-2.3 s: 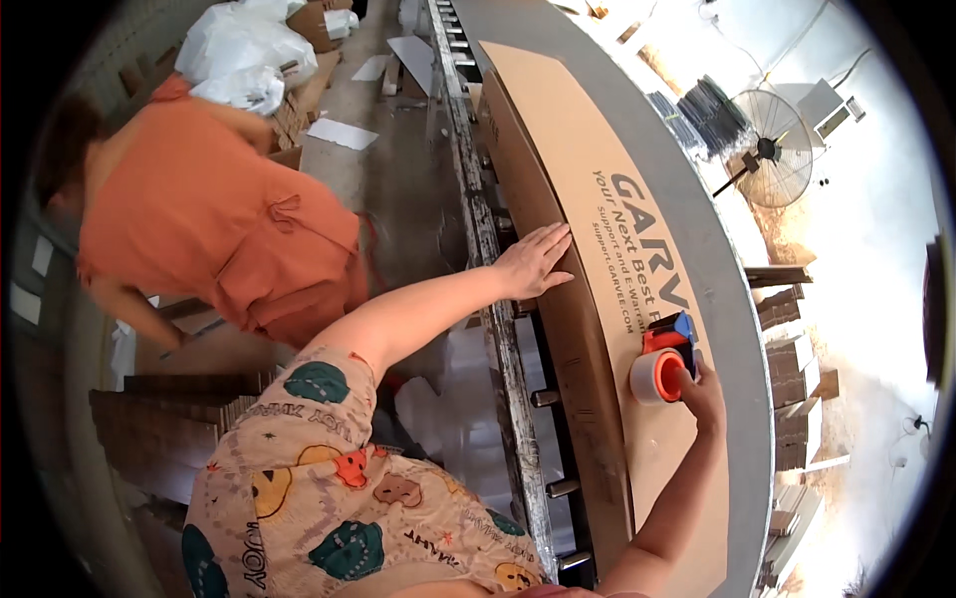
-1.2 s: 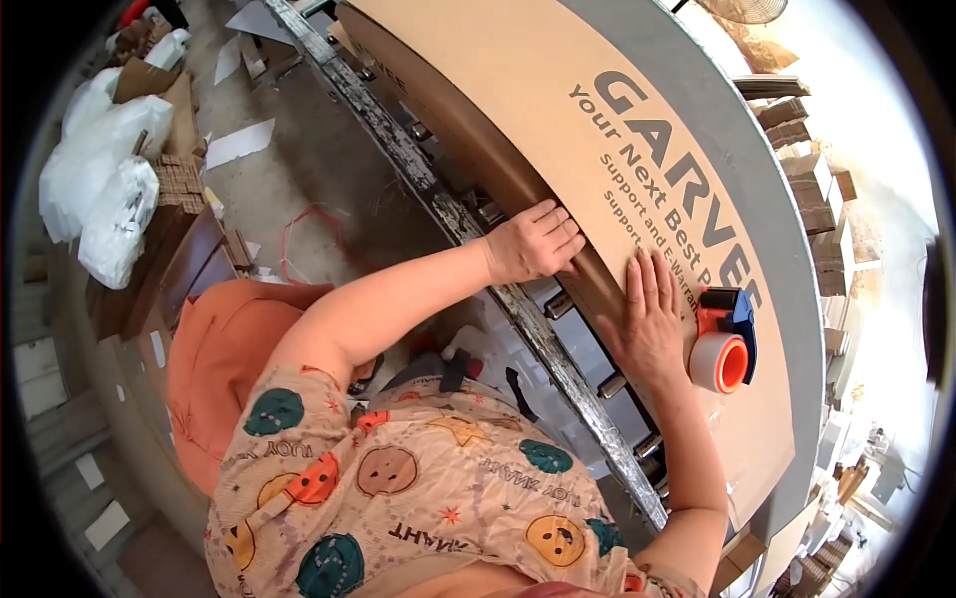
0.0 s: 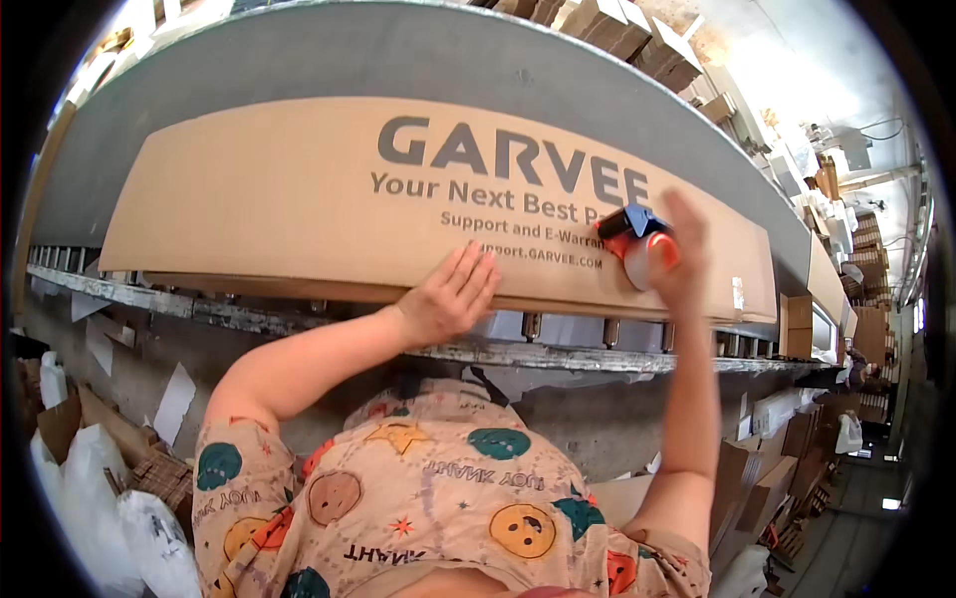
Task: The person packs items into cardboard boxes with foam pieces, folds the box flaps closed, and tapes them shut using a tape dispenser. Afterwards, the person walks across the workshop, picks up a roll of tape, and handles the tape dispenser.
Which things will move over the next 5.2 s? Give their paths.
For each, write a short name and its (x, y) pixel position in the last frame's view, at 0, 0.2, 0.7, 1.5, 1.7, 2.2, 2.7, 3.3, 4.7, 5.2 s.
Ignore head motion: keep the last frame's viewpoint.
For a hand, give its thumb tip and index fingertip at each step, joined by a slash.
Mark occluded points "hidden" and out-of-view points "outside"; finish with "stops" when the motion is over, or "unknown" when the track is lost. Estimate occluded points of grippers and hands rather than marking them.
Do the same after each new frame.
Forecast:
long GARVEE cardboard box: (471, 202) (485, 205) (506, 214) (450, 206) (455, 198) (470, 214) (459, 202) (360, 198) (238, 199) (234, 204)
blue and orange tape dispenser: (638, 247) (645, 255) (624, 393) (648, 221) (537, 272) (507, 334) (475, 345) (307, 336) (263, 166) (263, 166)
left hand: (484, 307)/(495, 266) (484, 310)/(493, 268) (475, 302)/(492, 264) (468, 310)/(494, 281) (470, 307)/(495, 279) (469, 312)/(489, 294) (497, 291)/(536, 235) (244, 277)/(217, 234) (206, 281)/(199, 257) (207, 271)/(190, 248)
right hand: (646, 247)/(644, 209) (672, 266)/(668, 237) (619, 409)/(623, 386) (639, 250)/(655, 233) (526, 264)/(564, 245) (487, 353)/(524, 331) (458, 331)/(482, 321) (312, 325)/(295, 293) (249, 251)/(216, 223) (248, 259)/(223, 223)

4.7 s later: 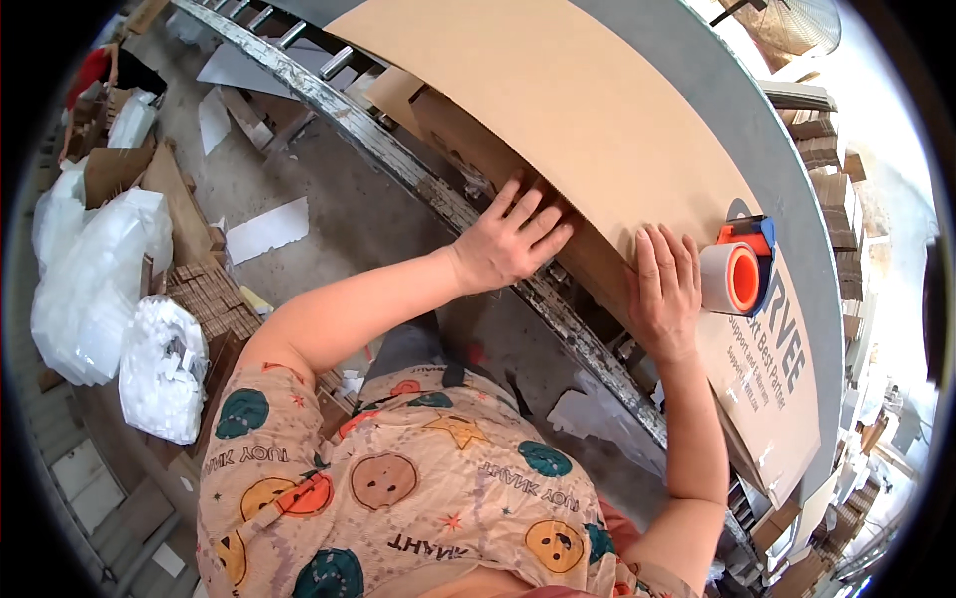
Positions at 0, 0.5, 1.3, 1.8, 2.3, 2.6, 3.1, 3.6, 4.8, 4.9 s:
long GARVEE cardboard box: (680, 239) (676, 238) (616, 181) (671, 223) (670, 245) (677, 223) (630, 195) (601, 150) (588, 120) (531, 94)
blue and orange tape dispenser: (739, 269) (739, 269) (739, 269) (739, 269) (693, 213) (645, 400) (439, 294) (660, 315) (441, 226) (428, 213)
left hand: (550, 246)/(567, 220) (564, 240)/(577, 210) (571, 213)/(551, 221) (521, 223)/(566, 178) (509, 206)/(545, 176) (497, 183)/(529, 153) (478, 170)/(526, 168) (459, 165)/(501, 155) (480, 155)/(539, 127) (395, 109)/(431, 66)
right hand: (630, 272)/(641, 231) (607, 264)/(625, 220) (670, 69)/(681, 84) (616, 92)/(624, 90) (700, 233)/(702, 236) (633, 408)/(640, 369) (434, 312)/(452, 280) (672, 340)/(693, 297) (431, 195)/(463, 190) (417, 204)/(450, 197)

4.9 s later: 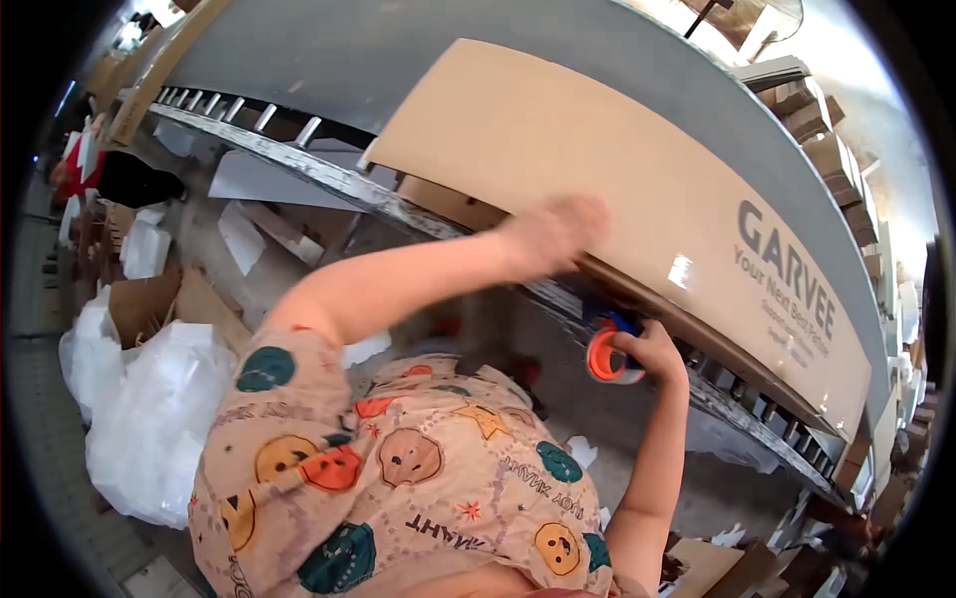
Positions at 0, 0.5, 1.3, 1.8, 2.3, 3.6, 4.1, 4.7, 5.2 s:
long GARVEE cardboard box: (695, 247) (676, 231) (656, 203) (661, 215) (617, 188) (632, 184) (632, 184) (636, 177) (660, 213)
blue and orange tape dispenser: (612, 344) (581, 72) (487, 278) (480, 270) (528, 70) (526, 307) (541, 266) (481, 200) (431, 201)
left hand: (571, 261)/(605, 222) (488, 224)/(505, 199) (455, 207)/(468, 179) (465, 167)/(454, 160) (443, 205)/(452, 171) (457, 163)/(467, 140) (446, 193)/(504, 231) (371, 144)/(364, 142) (372, 144)/(330, 125)
right hand: (610, 342)/(615, 322) (554, 56)/(576, 56) (465, 254)/(496, 244) (462, 258)/(490, 248) (492, 41)/(524, 54) (534, 293)/(537, 264) (539, 306)/(539, 238) (487, 241)/(463, 177) (383, 203)/(390, 177)

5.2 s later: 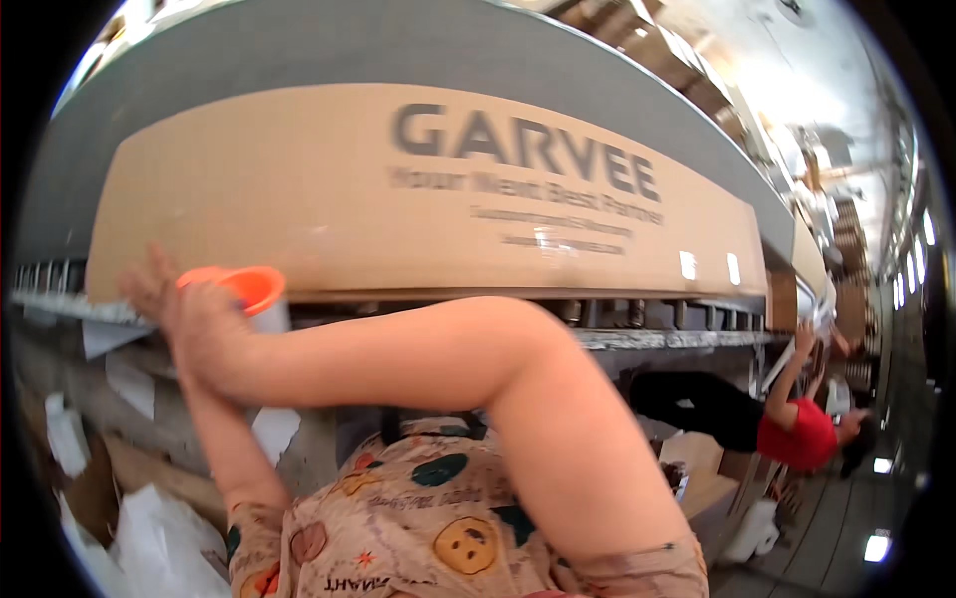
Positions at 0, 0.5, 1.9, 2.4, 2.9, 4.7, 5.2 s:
long GARVEE cardboard box: (471, 202) (598, 230) (670, 245) (602, 271) (602, 271) (718, 375) (697, 390)
blue and orange tape dispenser: (239, 299) (624, 294) (742, 308) (758, 302) (552, 258) stops
left hand: (181, 253)/(140, 253) (377, 247)/(349, 239) (703, 299)/(723, 277) (716, 269)/(717, 253) (448, 268)/(412, 225) (651, 371)/(663, 366) (655, 359)/(652, 348)
right hand: (194, 332)/(189, 302) (667, 322)/(665, 296) (736, 331)/(737, 299) (751, 276)/(746, 254) (674, 151)/(650, 149) (663, 366)/(654, 375) (661, 347)/(659, 349)

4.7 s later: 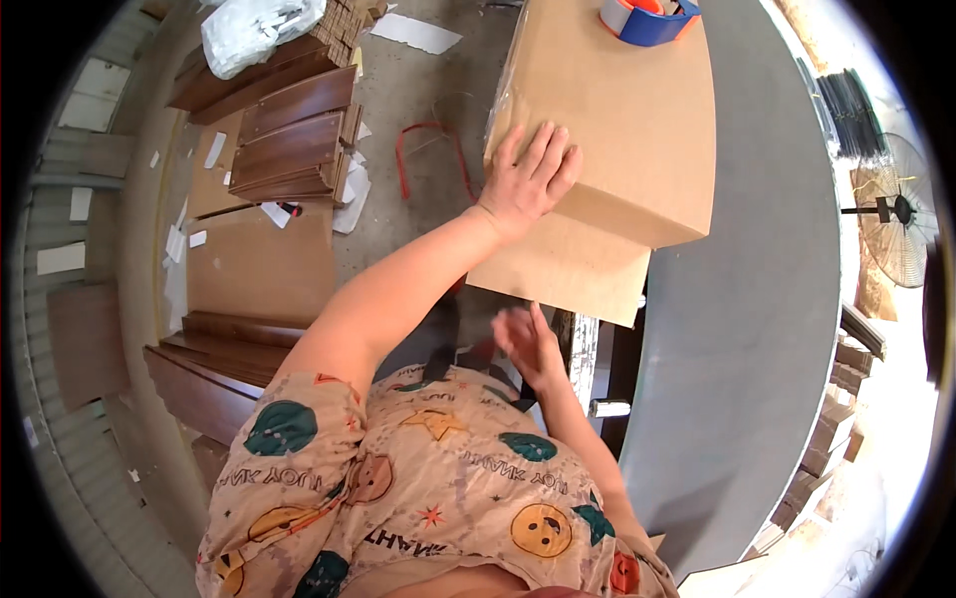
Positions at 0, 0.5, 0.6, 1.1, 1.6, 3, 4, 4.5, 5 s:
long GARVEE cardboard box: (605, 112) outside outside outside outside outside outside outside outside
blue and orange tape dispenser: (648, 18) (648, 18) (648, 18) (684, 57) (633, 99) (624, 252) (728, 150) (660, 169) (472, 91)
left hand: (553, 169)/(572, 149) (570, 187)/(597, 124) (570, 190)/(593, 127) (583, 171)/(598, 118) (577, 156)/(587, 109) (634, 129)/(663, 111) (651, 129)/(673, 114) (658, 103)/(674, 100) (689, 128)/(688, 120)
right hand: (532, 306)/(513, 309) (591, 194)/(584, 202) (607, 178)/(606, 195) (687, 63)/(684, 74) (607, 57)/(636, 75) (660, 273)/(646, 244) (763, 145)/(744, 135) (696, 153)/(681, 146) (481, 66)/(525, 92)

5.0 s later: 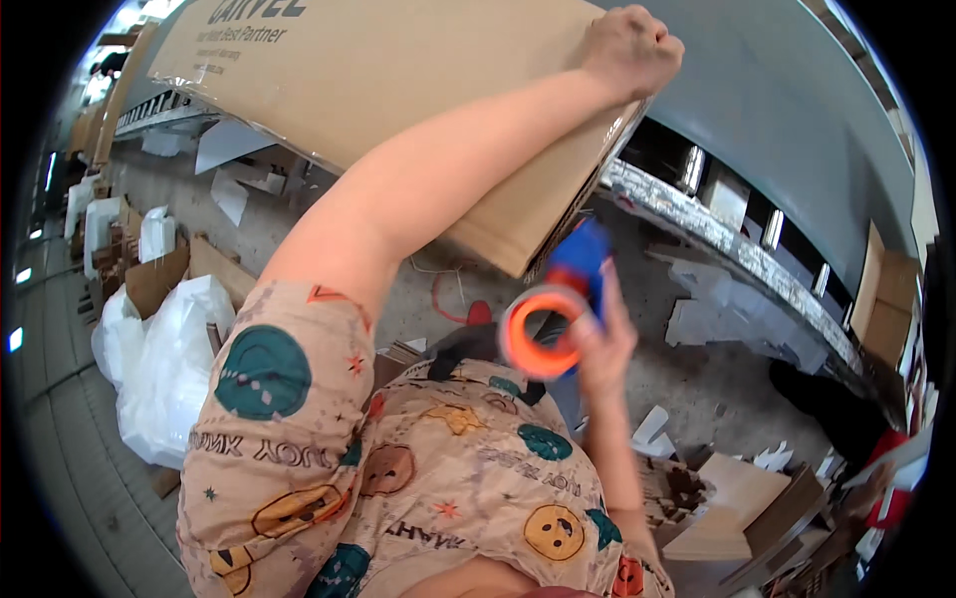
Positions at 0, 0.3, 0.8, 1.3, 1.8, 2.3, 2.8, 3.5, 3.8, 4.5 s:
long GARVEE cardboard box: (366, 67) (325, 65) (327, 54) (295, 78) (273, 95) (320, 44) (320, 44) (321, 17) (304, 33) (278, 65)
blue and orange tape dispenser: (556, 303) (445, 294) (591, 307) outside (597, 133) (434, 280) (356, 261) (223, 41) (221, 29) (221, 29)
left hand: (666, 66)/(650, 57) (652, 244)/(655, 203) (602, 124)/(632, 80) (582, 55)/(575, 41) (584, 37)/(562, 36) (461, 277)/(478, 260) (292, 195)/(293, 180) (185, 62)/(179, 80) (175, 62)/(185, 59) (145, 222)/(157, 219)
right hand: (574, 311)/(599, 254) (443, 306)/(466, 258) (591, 292)/(585, 283) outside (615, 128)/(600, 105) (440, 270)/(456, 243) (331, 264)/(340, 228) (199, 36)/(212, 36) (226, 119)/(238, 91) outside

